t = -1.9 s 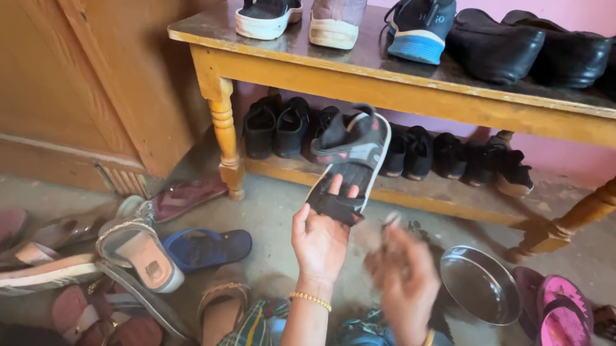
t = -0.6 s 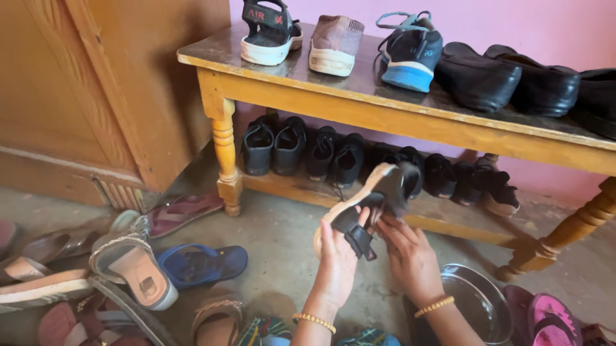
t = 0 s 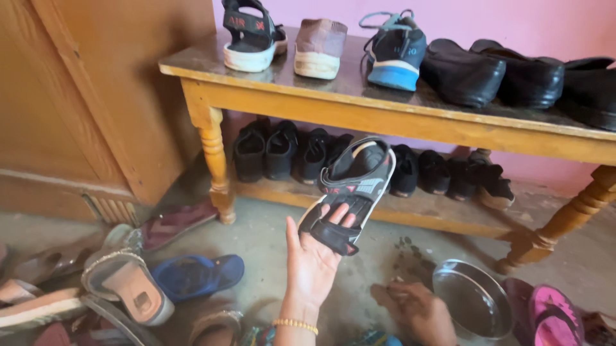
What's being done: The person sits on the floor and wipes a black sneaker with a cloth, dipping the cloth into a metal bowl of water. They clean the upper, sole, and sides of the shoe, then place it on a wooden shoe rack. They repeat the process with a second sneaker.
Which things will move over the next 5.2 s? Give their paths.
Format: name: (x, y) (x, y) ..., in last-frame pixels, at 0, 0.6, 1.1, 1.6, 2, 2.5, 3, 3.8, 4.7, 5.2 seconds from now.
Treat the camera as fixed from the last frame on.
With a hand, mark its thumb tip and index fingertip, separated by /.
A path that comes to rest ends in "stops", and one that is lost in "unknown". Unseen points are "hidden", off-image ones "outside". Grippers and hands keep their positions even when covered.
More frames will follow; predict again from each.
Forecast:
black strapped sandal with white sole: (350, 192) (334, 272) (319, 264) (333, 268) (374, 249) (367, 239) (361, 232) (363, 245) (355, 263) (362, 278)
beige cloth with dark spots: (393, 292) (431, 277) (422, 274) (407, 282) (392, 263) (390, 299) (372, 293) (409, 230) (410, 312) (411, 268)
left hand: (287, 222)/(328, 207) (320, 273)/(309, 274) (339, 263)/(331, 257) (349, 267)/(350, 264) (371, 249)/(369, 237) (323, 225)/(341, 211) (313, 224)/(338, 206) (319, 227)/(347, 211) (331, 232)/(354, 239) (353, 243)/(380, 234)
right hand: (399, 295)/(395, 282) (459, 267)/(434, 261) (449, 280)/(431, 265) (419, 285)/(411, 272) (390, 281)/(397, 255) (394, 305)/(388, 283) (376, 291)/(378, 275) (410, 233)/(415, 222) (416, 304)/(412, 287) (404, 276)/(411, 252)

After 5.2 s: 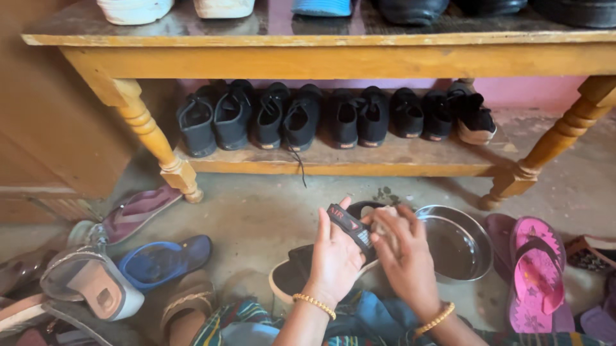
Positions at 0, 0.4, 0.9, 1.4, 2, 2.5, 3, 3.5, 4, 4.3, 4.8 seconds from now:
black strapped sandal with white sole: (332, 245) (331, 222) (335, 224) (340, 228) (345, 236) (333, 242) (332, 241) (318, 254) (327, 251) (327, 246) (322, 251)
beige cloth with dark spots: (383, 229) (371, 288) (394, 227) (405, 234) (405, 222) (387, 224) (375, 234) (368, 241) (381, 246) (390, 249) (367, 248)
left hand: (318, 209)/(350, 195) (273, 204)/(305, 184) (278, 205)/(314, 183) (280, 204)/(322, 184) (307, 204)/(346, 188) (310, 210)/(344, 194) (303, 208)/(338, 192) (328, 211)/(364, 206) (306, 204)/(345, 197) (302, 205)/(349, 209) (317, 205)/(360, 204)
right hand: (377, 238)/(382, 212) (376, 277)/(366, 242) (385, 237)/(387, 216) (401, 227)/(404, 212) (398, 224)/(399, 199) (390, 239)/(383, 217) (377, 255)/(366, 232) (366, 252)/(361, 232) (378, 250)/(378, 231) (405, 235)/(400, 212) (365, 273)/(356, 262)

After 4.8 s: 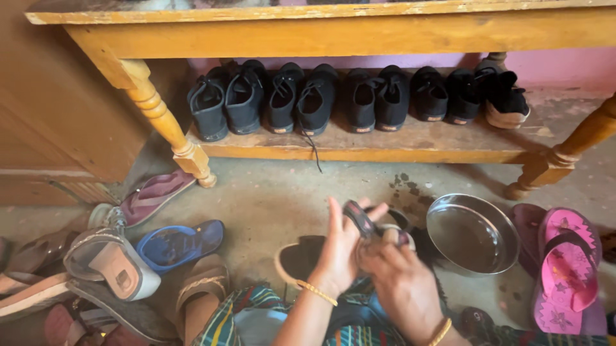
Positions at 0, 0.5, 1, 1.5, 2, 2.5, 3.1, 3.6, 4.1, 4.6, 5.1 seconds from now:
black strapped sandal with white sole: (332, 248) (324, 250) (316, 238) (345, 246) (360, 237) (342, 249) (346, 224) (346, 231) (342, 229) (350, 240) (346, 229)
beige cloth with dark spots: (379, 244) (395, 217) (406, 242) (393, 228) (424, 225) (403, 233) (374, 236) (377, 235) (410, 225) (408, 208) (418, 211)
left hand: (325, 201)/(371, 199) (362, 210)/(378, 206) (321, 196)/(346, 243) (366, 209)/(373, 261) (375, 228)/(395, 250) (367, 248)/(375, 243) (377, 253)/(383, 219) (387, 273)/(389, 223) (374, 268)/(365, 210) (388, 282)/(369, 223) (359, 270)/(361, 206)
right hand: (377, 270)/(367, 259) (381, 251)/(373, 213) (431, 223)/(427, 209) (400, 222)/(403, 211) (417, 214)/(422, 207) (408, 222)/(412, 210) (380, 246)/(379, 226) (382, 238)/(387, 222) (429, 214)/(436, 200) (410, 210)/(422, 197) (419, 219)/(426, 193)

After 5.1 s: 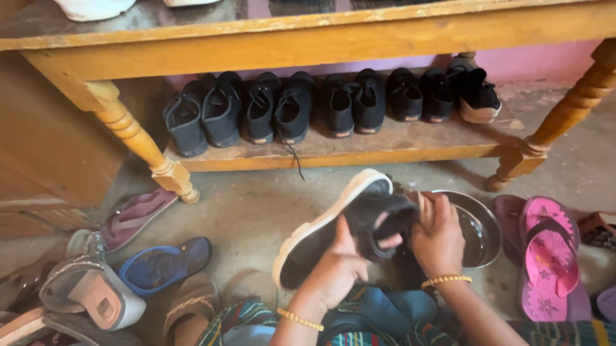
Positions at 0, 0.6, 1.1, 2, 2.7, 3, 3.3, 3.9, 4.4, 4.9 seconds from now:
black strapped sandal with white sole: (346, 231) (346, 221) (364, 210) (387, 222) (352, 251) (343, 247) (335, 241) (366, 259) (336, 254) (346, 229)
beige cloth with dark spots: (420, 210) (411, 213) (357, 232) (395, 216) (436, 209) (427, 209) (418, 218) (373, 238) (422, 214) (399, 209)
left hand: (361, 272)/(361, 207) (317, 244)/(302, 224) (324, 218)/(315, 215) (351, 227)/(344, 226) (310, 223)/(303, 224) (310, 227)/(296, 217) (341, 228)/(334, 225) (341, 216)/(365, 221) (350, 229)/(358, 234) (386, 264)/(387, 226)
right hand: (420, 217)/(427, 191) (433, 202)/(441, 189) (365, 258)/(355, 229) (407, 236)/(402, 207) (460, 201)/(451, 203) (457, 203)/(446, 204) (441, 208)/(438, 216) (358, 265)/(359, 251) (431, 208)/(435, 202) (399, 217)/(393, 207)

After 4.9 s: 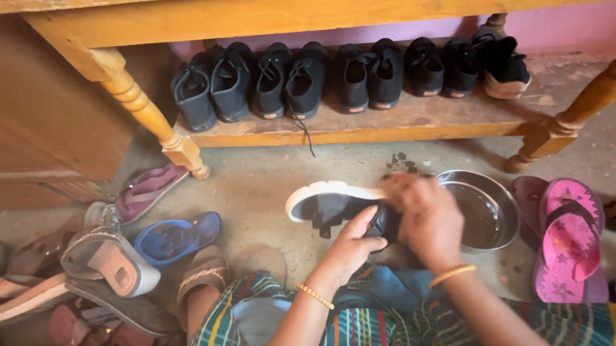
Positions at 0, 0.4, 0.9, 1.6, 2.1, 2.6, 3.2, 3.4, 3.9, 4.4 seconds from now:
black strapped sandal with white sole: (345, 210) (336, 204) (341, 190) (320, 203) (319, 207) (332, 221) (328, 230) (326, 232) (330, 233) (335, 226)
beige cloth with dark spots: (398, 188) (409, 191) (440, 189) (405, 203) (370, 217) (425, 187) (365, 227) (350, 234) (366, 224) (386, 212)
left hand: (384, 244)/(386, 206) (369, 231)/(366, 186) (356, 230)/(344, 174) (309, 189)/(329, 175) (300, 186)/(344, 174) (338, 201)/(351, 202) (314, 237)/(314, 210) (316, 235)/(318, 211) (314, 229)/(323, 213) (313, 231)/(318, 207)
right hand: (398, 196)/(392, 186) (414, 193)/(414, 184) (448, 180)/(457, 165) (404, 201)/(406, 191) (383, 224)/(377, 201) (438, 190)/(440, 175) (360, 236)/(352, 226) (338, 250)/(339, 245) (355, 248)/(362, 241) (400, 219)/(397, 201)

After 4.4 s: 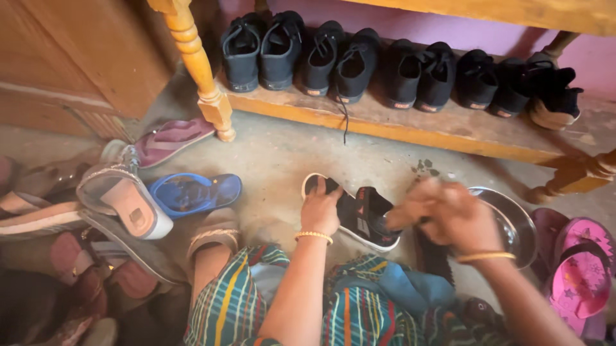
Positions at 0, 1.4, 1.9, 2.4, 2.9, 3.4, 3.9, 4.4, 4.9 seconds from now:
black strapped sandal with white sole: (352, 211) (341, 197) (354, 199) (352, 180) (416, 202) (376, 183) (364, 188) (364, 183) (374, 190)
beige cloth with dark spots: (414, 206) (385, 238) (401, 264) (437, 217) (458, 176) (365, 255) (434, 208) (434, 201) (386, 215)
left hand: (330, 212)/(339, 190) (355, 210)/(358, 193) (361, 213)/(372, 196) (364, 207)/(362, 201) (403, 221)/(408, 210) (370, 192)/(364, 172) (365, 206)/(362, 195) (361, 226)/(342, 173) (380, 219)/(349, 192)
right hand: (428, 214)/(427, 197) (390, 242)/(384, 233) (405, 278)/(400, 275) (459, 194)/(451, 189) (449, 178)/(460, 166) (367, 265)/(365, 256) (443, 192)/(439, 184) (452, 185)/(442, 177) (402, 213)/(401, 198)

